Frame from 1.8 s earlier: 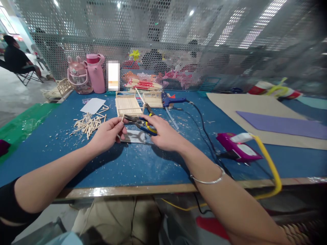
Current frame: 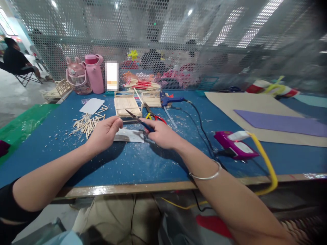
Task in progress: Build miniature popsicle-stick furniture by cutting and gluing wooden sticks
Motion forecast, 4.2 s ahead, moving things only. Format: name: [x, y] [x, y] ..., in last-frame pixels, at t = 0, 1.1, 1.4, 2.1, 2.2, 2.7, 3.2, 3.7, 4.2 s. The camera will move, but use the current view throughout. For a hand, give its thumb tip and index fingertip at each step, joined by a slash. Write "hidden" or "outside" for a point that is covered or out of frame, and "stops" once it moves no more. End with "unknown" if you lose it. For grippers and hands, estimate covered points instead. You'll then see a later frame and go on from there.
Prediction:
blue-handled pliers: [141, 121] [138, 123] [137, 124] [136, 126] [138, 129] [132, 127] [135, 133] [139, 124] [137, 127]
left hand: [121, 119]/[121, 129] [126, 122]/[127, 125] [127, 123]/[126, 129] [129, 125]/[127, 133] [128, 124]/[126, 136] [125, 123]/[119, 138] [114, 120]/[117, 124] [120, 119]/[124, 122] [127, 127]/[124, 138]
right hand: [147, 135]/[133, 123] [150, 137]/[138, 118] [150, 138]/[137, 119] [144, 138]/[132, 125] [142, 139]/[131, 126] [145, 133]/[136, 117] [149, 139]/[137, 126] [153, 135]/[142, 117] [147, 138]/[134, 123]

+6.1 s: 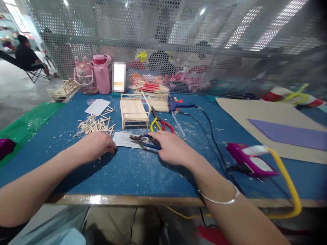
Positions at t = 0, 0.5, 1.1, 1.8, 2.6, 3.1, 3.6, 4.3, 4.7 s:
blue-handled pliers: [144, 142] [144, 143] [147, 142] [181, 127] stops
left hand: [114, 149]/[115, 154] [117, 139]/[117, 144] [129, 136]/[130, 140] [123, 139]/[126, 133] [131, 148]/[130, 146] [131, 148]/[131, 147] [132, 148]/[131, 146] [132, 147]/[130, 146] [131, 146]/[133, 145]
right hand: [162, 149]/[147, 136] [163, 151]/[147, 132] [163, 152]/[151, 125] [176, 131]/[186, 126] [141, 143]/[136, 143] [138, 141]/[136, 145] [143, 136]/[137, 138] [135, 147]/[129, 147] [144, 139]/[142, 144]

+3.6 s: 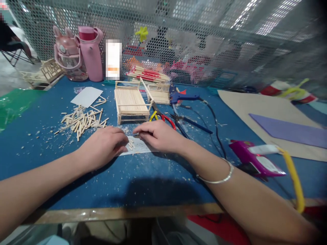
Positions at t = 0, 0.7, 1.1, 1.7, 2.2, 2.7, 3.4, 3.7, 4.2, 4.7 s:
left hand: [128, 147]/[127, 144] [128, 146]/[126, 144] [127, 145]/[129, 142] [127, 148]/[137, 129] [128, 147]/[138, 128] stops
right hand: [141, 133]/[134, 135] [131, 146]/[125, 146] [143, 137]/[140, 142] [142, 139]/[142, 141] [138, 139]/[140, 143] [138, 138]/[139, 141] stops

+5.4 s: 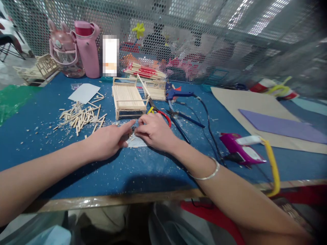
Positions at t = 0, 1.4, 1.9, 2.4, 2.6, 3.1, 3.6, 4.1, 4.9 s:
left hand: [125, 142]/[134, 123] [132, 131]/[132, 137] [131, 136]/[133, 118] [130, 141]/[135, 116] [130, 141]/[134, 117] [130, 141]/[133, 115] [129, 141]/[132, 112] stops
right hand: [134, 132]/[136, 135] [134, 131]/[134, 134] [141, 130]/[139, 133] [136, 132]/[136, 134] [137, 131]/[137, 135] [135, 131]/[137, 135] [135, 130]/[135, 133] [135, 132]/[136, 134] [136, 130]/[139, 133]

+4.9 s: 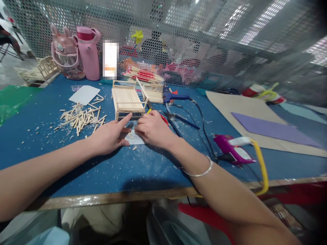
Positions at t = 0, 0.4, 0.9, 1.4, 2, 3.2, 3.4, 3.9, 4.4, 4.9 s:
left hand: [129, 141]/[131, 114] [129, 142]/[132, 115] [131, 138]/[134, 121] [130, 127]/[132, 128] [133, 136]/[135, 117] [132, 140]/[134, 116] stops
right hand: [135, 130]/[138, 133] [136, 131]/[137, 134] [139, 125]/[137, 129] [133, 128]/[132, 130] [139, 129]/[139, 131] [136, 133]/[137, 136] [138, 135]/[138, 139] [141, 138]/[140, 141] [139, 134]/[139, 138] [138, 132]/[139, 136]

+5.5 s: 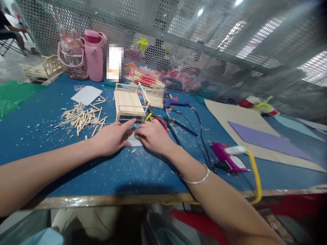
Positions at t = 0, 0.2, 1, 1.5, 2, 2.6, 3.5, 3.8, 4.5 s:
tiny cut wooden piece: hidden hidden hidden [138, 131] [137, 132] [127, 113] [122, 108] stops
left hand: [130, 142]/[134, 120] [130, 142]/[134, 120] [130, 142]/[134, 120] [131, 140]/[133, 130] [129, 134]/[133, 136] [119, 114]/[117, 106] [122, 110]/[123, 110] stops
right hand: [135, 135]/[135, 137] [136, 138]/[136, 141] [135, 142]/[135, 145] [139, 131]/[137, 134] [137, 130]/[135, 132] [129, 113]/[127, 116] [125, 108]/[121, 110] [133, 109]/[128, 111] [138, 145]/[139, 145]

